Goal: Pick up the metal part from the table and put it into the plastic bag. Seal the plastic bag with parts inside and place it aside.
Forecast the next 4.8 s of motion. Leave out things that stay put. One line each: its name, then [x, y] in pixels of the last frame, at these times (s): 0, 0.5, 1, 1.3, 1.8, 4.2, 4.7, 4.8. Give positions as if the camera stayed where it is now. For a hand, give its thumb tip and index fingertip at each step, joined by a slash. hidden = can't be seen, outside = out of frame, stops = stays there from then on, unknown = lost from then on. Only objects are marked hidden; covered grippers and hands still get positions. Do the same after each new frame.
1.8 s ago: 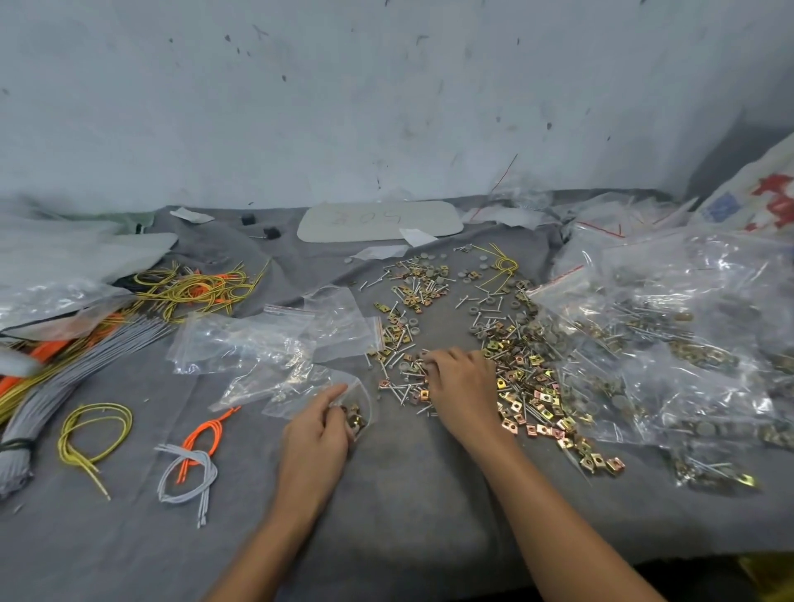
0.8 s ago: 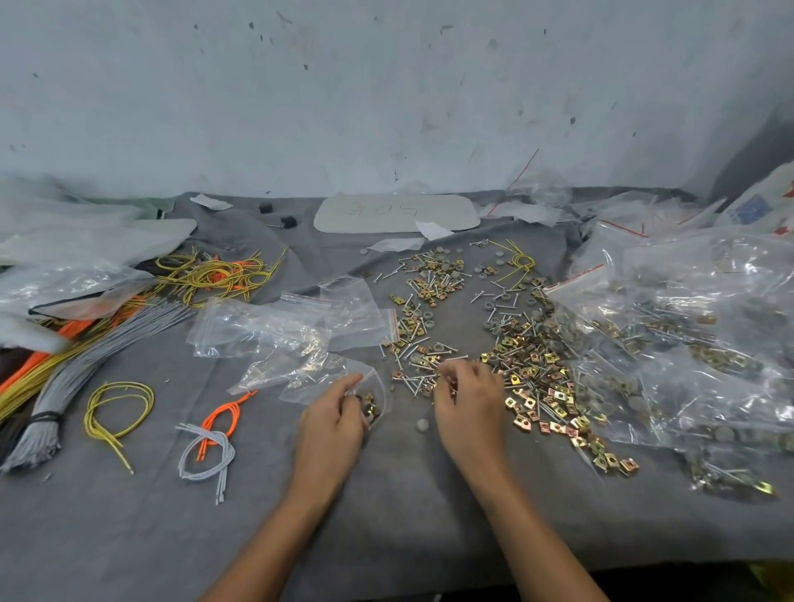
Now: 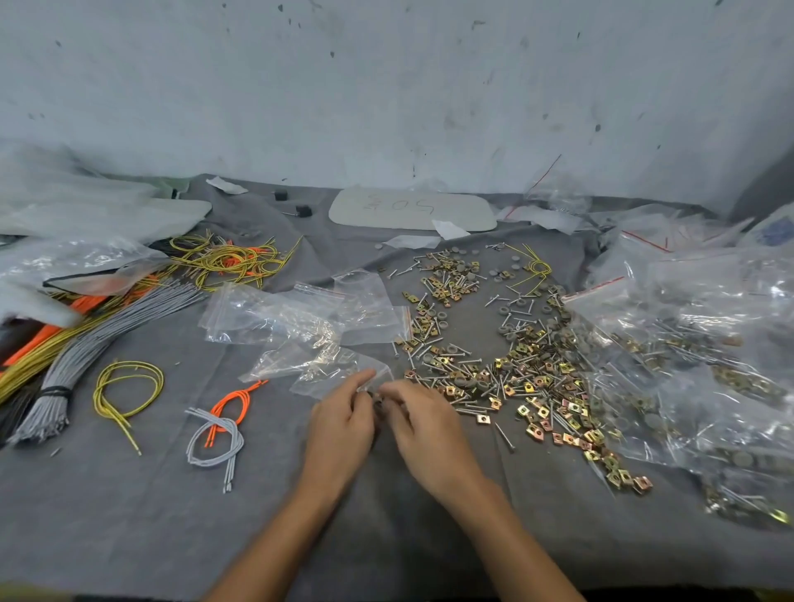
clear zip bag with metal parts: [347, 376] [351, 383] [352, 382] [359, 381] [387, 376] hidden hidden hidden
left hand: [362, 393]/[375, 366] [362, 390]/[375, 366] [374, 399]/[378, 371] [387, 411]/[371, 382] [354, 375]/[352, 368] unknown
right hand: [388, 402]/[379, 398] [426, 346]/[427, 350] [400, 382]/[403, 384] [389, 389]/[400, 363] [408, 318]/[390, 310] unknown

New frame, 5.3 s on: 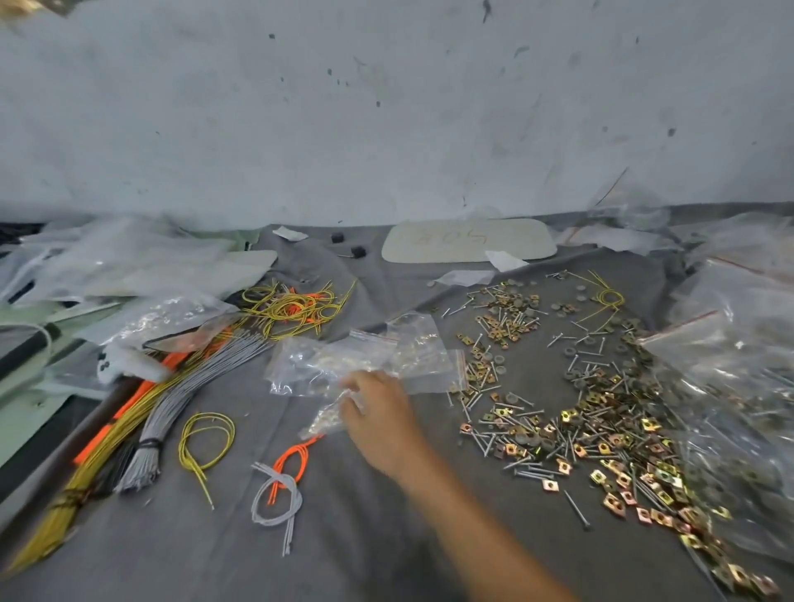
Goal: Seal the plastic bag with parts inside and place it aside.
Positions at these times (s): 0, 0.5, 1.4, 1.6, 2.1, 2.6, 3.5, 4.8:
small clear zip bag: hidden hidden [441, 441] [457, 451] [430, 443] [418, 477] [417, 466] [379, 446]

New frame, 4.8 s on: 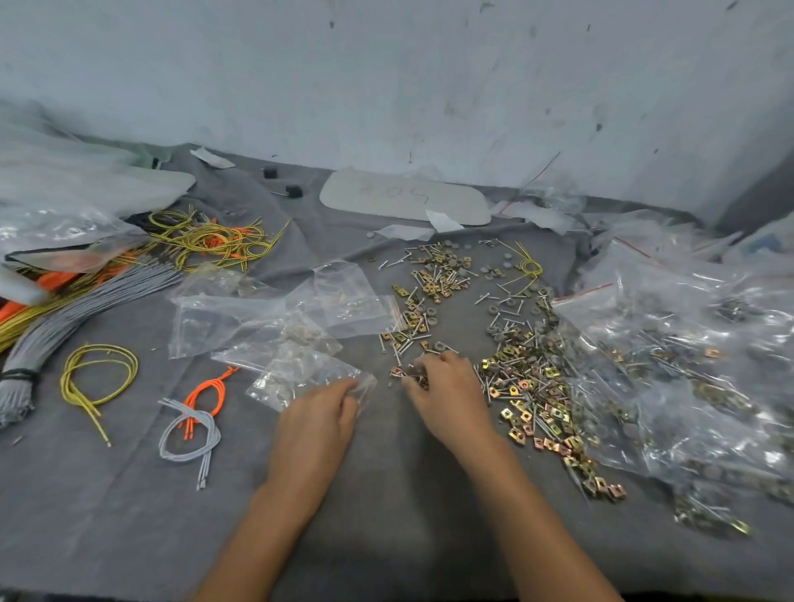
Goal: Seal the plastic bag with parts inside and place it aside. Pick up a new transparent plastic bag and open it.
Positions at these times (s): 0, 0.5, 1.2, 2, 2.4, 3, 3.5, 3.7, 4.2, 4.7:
left hand: [348, 397]/[358, 384] [353, 399]/[362, 378] [355, 400]/[367, 366] [346, 396]/[358, 363] [344, 398]/[360, 363] [346, 397]/[360, 363] [343, 397]/[360, 364] [344, 398]/[359, 366] [346, 400]/[362, 374] [348, 397]/[361, 374]
right hand: [406, 374]/[414, 365] [437, 368]/[428, 359] [366, 392]/[365, 388] [412, 391]/[406, 382] [427, 380]/[427, 374] [364, 395]/[364, 389] [424, 387]/[427, 384] [428, 384]/[430, 383] [363, 392]/[367, 390] [434, 382]/[418, 371]

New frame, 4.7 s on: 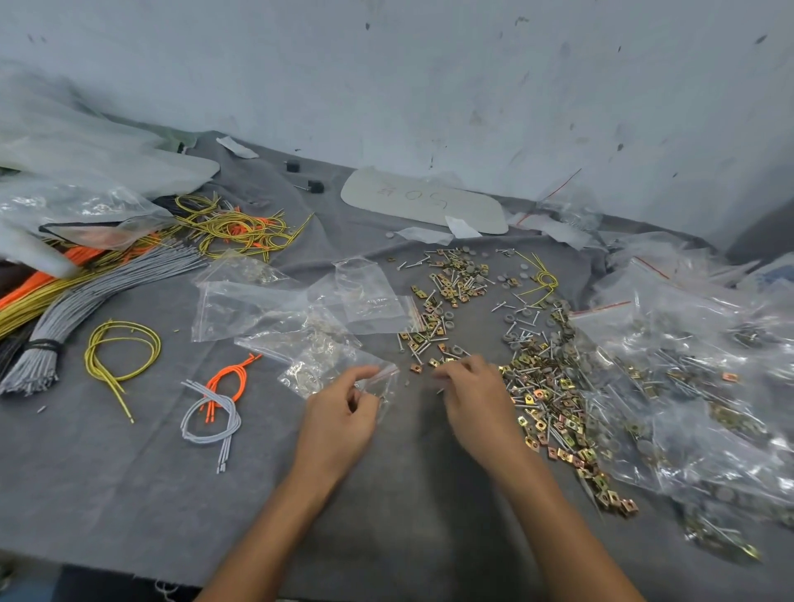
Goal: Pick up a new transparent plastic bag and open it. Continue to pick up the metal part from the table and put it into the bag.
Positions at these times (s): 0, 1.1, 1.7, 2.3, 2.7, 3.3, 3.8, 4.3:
right hand: [452, 385]/[436, 373] [380, 401]/[371, 392] [472, 401]/[468, 395] [469, 406]/[471, 408] [444, 391]/[438, 389] [424, 374]/[412, 370] [449, 351]/[443, 352] [434, 352]/[434, 354]

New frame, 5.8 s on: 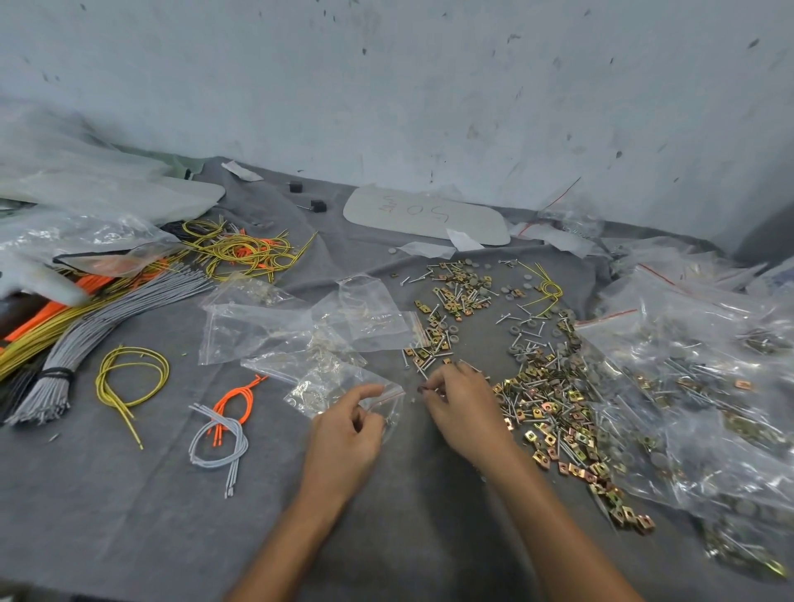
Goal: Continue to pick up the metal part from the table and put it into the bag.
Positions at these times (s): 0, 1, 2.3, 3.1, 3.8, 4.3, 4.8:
right hand: [426, 390]/[426, 389] [427, 431]/[425, 431] [461, 382]/[464, 386] [464, 371]/[444, 369] [385, 420]/[385, 420] [443, 378]/[458, 384] [413, 411]/[418, 414]

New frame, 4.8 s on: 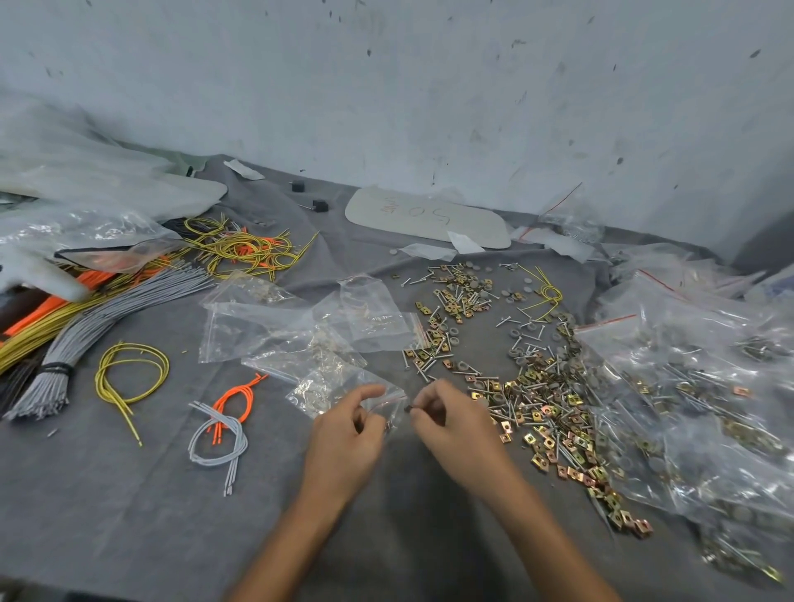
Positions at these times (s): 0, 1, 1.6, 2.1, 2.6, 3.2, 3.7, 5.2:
left hand: [373, 417]/[388, 387] [375, 414]/[387, 389] [373, 406]/[387, 398] [373, 401]/[382, 385] [374, 398]/[384, 386] [377, 398]/[387, 390] [374, 399]/[387, 388] [387, 407]/[400, 381]
right hand: [414, 412]/[418, 415] [423, 414]/[418, 411] [471, 357]/[470, 362] [401, 407]/[393, 395] [489, 396]/[485, 390] [494, 397]/[488, 398] [391, 411]/[384, 402] [486, 387]/[481, 378]

